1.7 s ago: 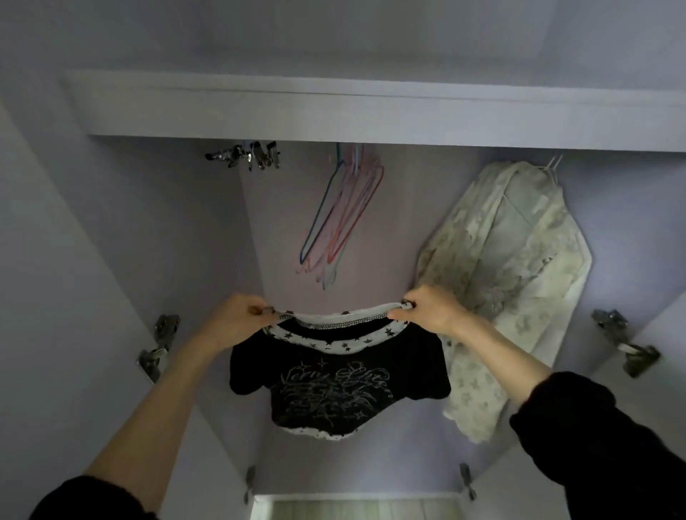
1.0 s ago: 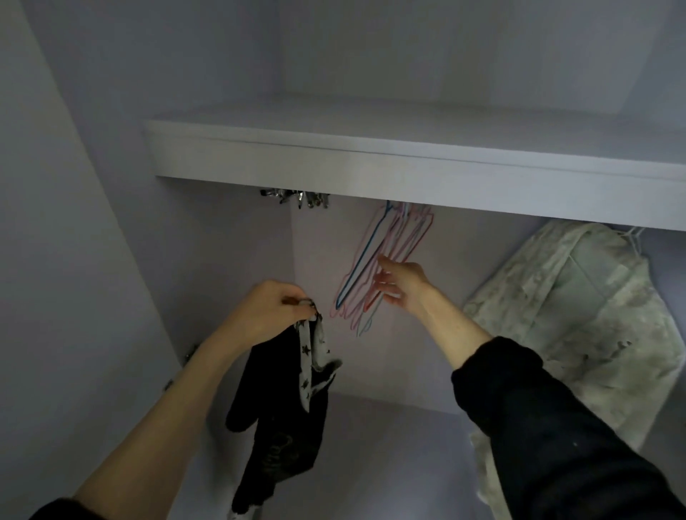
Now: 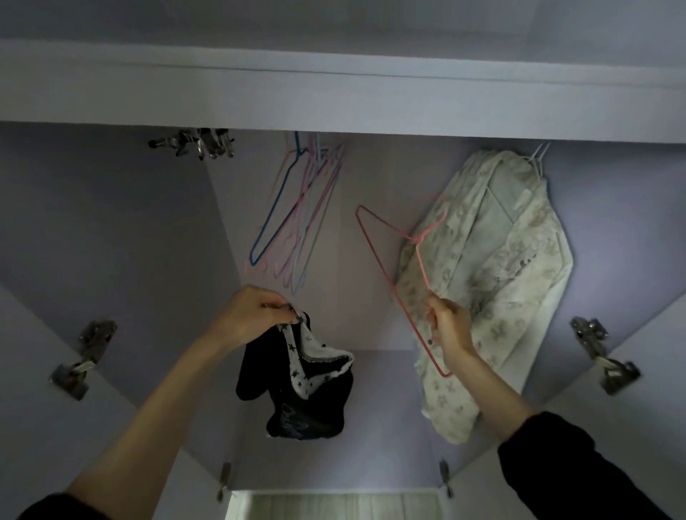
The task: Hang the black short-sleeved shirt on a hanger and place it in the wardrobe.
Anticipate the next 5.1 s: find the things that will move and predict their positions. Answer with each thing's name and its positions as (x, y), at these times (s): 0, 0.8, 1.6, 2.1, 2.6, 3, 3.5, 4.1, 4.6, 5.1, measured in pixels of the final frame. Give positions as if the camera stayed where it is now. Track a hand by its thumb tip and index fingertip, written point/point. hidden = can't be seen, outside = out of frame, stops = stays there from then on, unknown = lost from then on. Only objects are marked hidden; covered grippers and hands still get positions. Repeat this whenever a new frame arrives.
black printed T-shirt with star collar: (300, 381) (318, 391) (312, 405) (319, 393) (278, 374) (251, 398) (274, 374) (328, 375) (338, 376) (330, 353)
coral pink hanger: (409, 279) (418, 342) (358, 348) (351, 319) (296, 313) (240, 303) (243, 302) (313, 288) (342, 265) (343, 262)
left hand: (296, 315)/(297, 315) (289, 328)/(297, 329) (336, 319)/(338, 320) (313, 304)/(312, 304) (252, 285)/(259, 286) (192, 280)/(206, 280) (191, 302)/(201, 298) (271, 282)/(279, 278) (253, 289)/(250, 287) (257, 274)/(264, 273)
right hand: (426, 296)/(431, 314) (444, 325)/(446, 343) (360, 305)/(355, 346) (349, 360)/(357, 375) (319, 342)/(293, 328) (293, 372)/(287, 352) (391, 327)/(398, 330) (388, 306)/(381, 277) (413, 283)/(414, 277) (441, 292)/(442, 276)

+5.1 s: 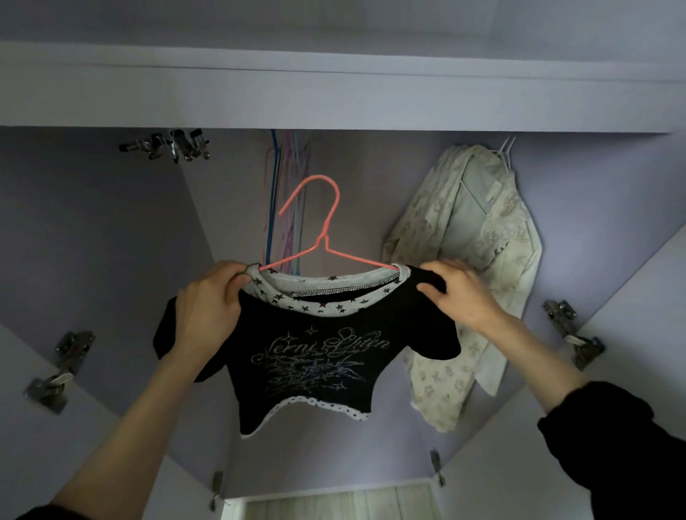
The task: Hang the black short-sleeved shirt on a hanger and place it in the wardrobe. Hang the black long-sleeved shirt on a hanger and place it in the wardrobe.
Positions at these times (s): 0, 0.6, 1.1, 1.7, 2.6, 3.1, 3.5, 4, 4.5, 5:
black printed T-shirt with star collar: (316, 348) (429, 378) (492, 309) (484, 242) outside stops
coral pink hanger: (324, 257) (398, 279) (468, 206) (479, 177) (493, 160) stops
left hand: (239, 274)/(245, 273) (330, 307)/(338, 285) (400, 201)/(441, 157) (368, 181)/(426, 106) (452, 279)/(457, 235) outside unknown
right hand: (420, 282)/(421, 267) (483, 297)/(480, 291) (505, 257)/(511, 256) (491, 207)/(494, 208) (532, 292)/(542, 278) outside unknown

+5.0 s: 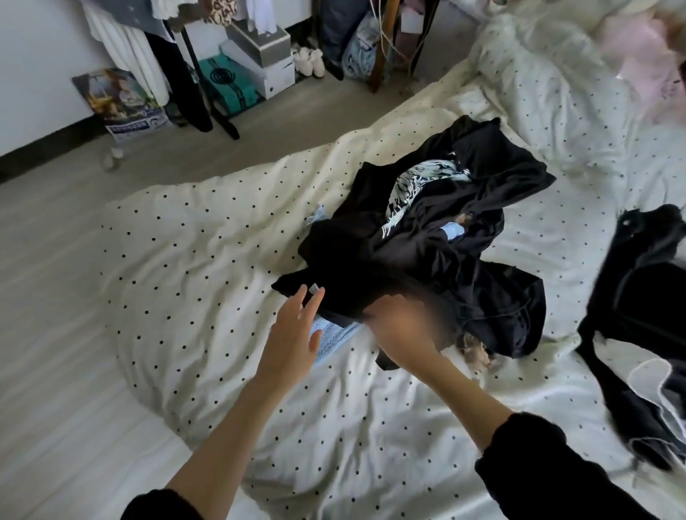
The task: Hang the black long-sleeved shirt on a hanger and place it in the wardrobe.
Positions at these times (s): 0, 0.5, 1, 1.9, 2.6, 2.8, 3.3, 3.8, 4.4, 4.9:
plain black shirt: (354, 284) (419, 313) (473, 490) hidden hidden hidden hidden hidden hidden hidden
left hand: (318, 325)/(318, 285) (388, 306)/(379, 286) outside unknown
right hand: (367, 314)/(361, 308) (492, 292)/(483, 284) outside unknown

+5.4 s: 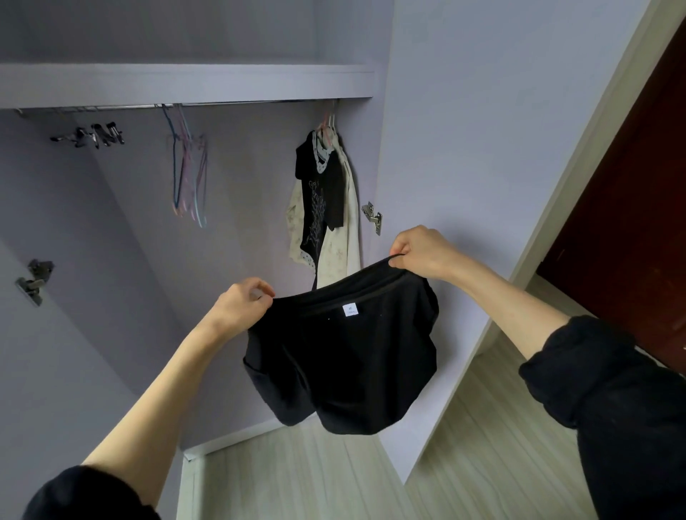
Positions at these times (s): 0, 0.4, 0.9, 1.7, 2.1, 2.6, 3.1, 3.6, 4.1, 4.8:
plain black shirt: (348, 354) (349, 350) (344, 375) (322, 361) (357, 356) (317, 374) (249, 298) (183, 259) (141, 248) (174, 245)
light blue hanger: (200, 177) (200, 177) (200, 177) (200, 177) (200, 177) (200, 177) (200, 177) (200, 177) (200, 177) (232, 174)
left hand: (267, 300)/(275, 298) (258, 338)/(271, 336) (315, 312)/(314, 306) (273, 298)/(266, 281) (350, 301)/(329, 277) (303, 299)/(307, 310) (174, 242)/(176, 237) (140, 226)/(146, 227) (134, 199)/(140, 194) (151, 204)/(156, 198)
right hand: (390, 261)/(388, 261) (418, 264)/(401, 265) (371, 262)/(364, 268) (367, 264)/(357, 264) (334, 262)/(323, 263) (329, 275)/(321, 275) (293, 238)/(286, 235) (234, 227)/(228, 230) (193, 185)/(191, 189) (236, 172)/(228, 168)

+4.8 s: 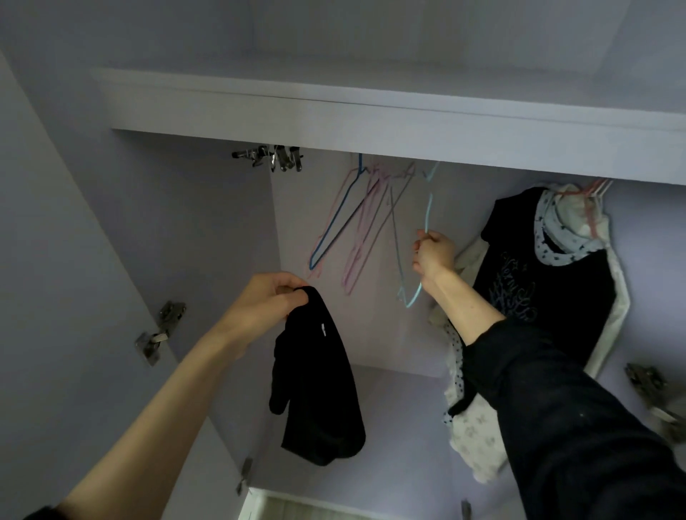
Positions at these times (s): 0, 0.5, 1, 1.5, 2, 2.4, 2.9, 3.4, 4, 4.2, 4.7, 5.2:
plain black shirt: (316, 381) (303, 387) (324, 410) (344, 403) (341, 415) (342, 422) (335, 428) (344, 395) (354, 398) (350, 394) (313, 385) (312, 383)
light blue hanger: (413, 236) (445, 234) (461, 237) (472, 298) (448, 366) (469, 309) (499, 283) (396, 295) (379, 269) (387, 267) (422, 241) (371, 260)
left hand: (306, 294)/(316, 294) (299, 301)/(310, 300) (318, 325)/(328, 323) (334, 329)/(344, 324) (336, 337)/(345, 332) (338, 342)/(345, 344) (336, 341)/(338, 343) (325, 311)/(327, 313) (327, 318)/(329, 321) (324, 311)/(327, 316) (308, 300)/(309, 306) (302, 288)/(304, 293)
right hand: (424, 243)/(415, 235) (444, 246)/(435, 230) (473, 263)/(460, 242) (480, 311)/(488, 340) (486, 350)/(472, 373) (514, 334)/(525, 378) (503, 316)/(514, 361) (436, 310)/(457, 341) (437, 268)/(455, 296) (440, 266)/(458, 292) (449, 266)/(468, 300) (419, 278)/(435, 301)

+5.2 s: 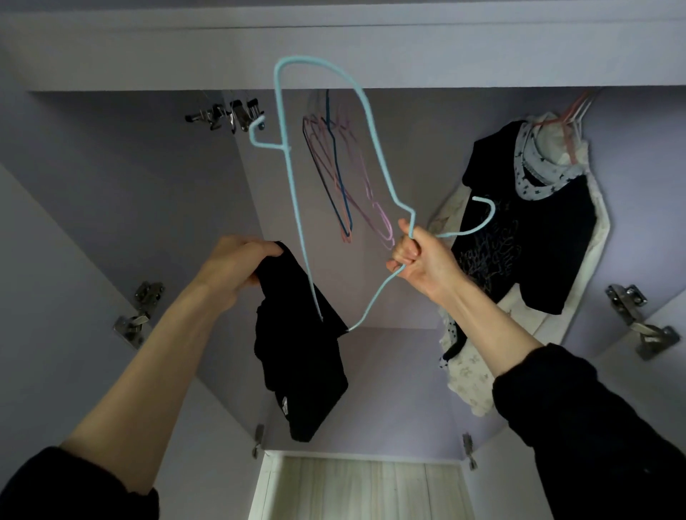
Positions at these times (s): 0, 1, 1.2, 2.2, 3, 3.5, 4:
plain black shirt: (300, 343) (289, 327) (302, 310) (363, 344) (352, 328) (384, 320) (413, 332)
light blue hanger: (348, 214) (351, 209) (342, 230) (396, 255) (374, 258) (412, 235) (446, 234)
left hand: (277, 250)/(280, 255) (289, 216)/(292, 225) (274, 213)/(281, 219) (313, 256)/(317, 262) (289, 268)/(300, 261) (316, 252)/(322, 239) (302, 250)/(306, 249)
right hand: (398, 227)/(415, 247) (382, 238)/(395, 259) (389, 238)/(393, 251) (374, 235)/(410, 254) (457, 259)/(447, 252) (448, 252)/(460, 265) (496, 266)/(498, 263)

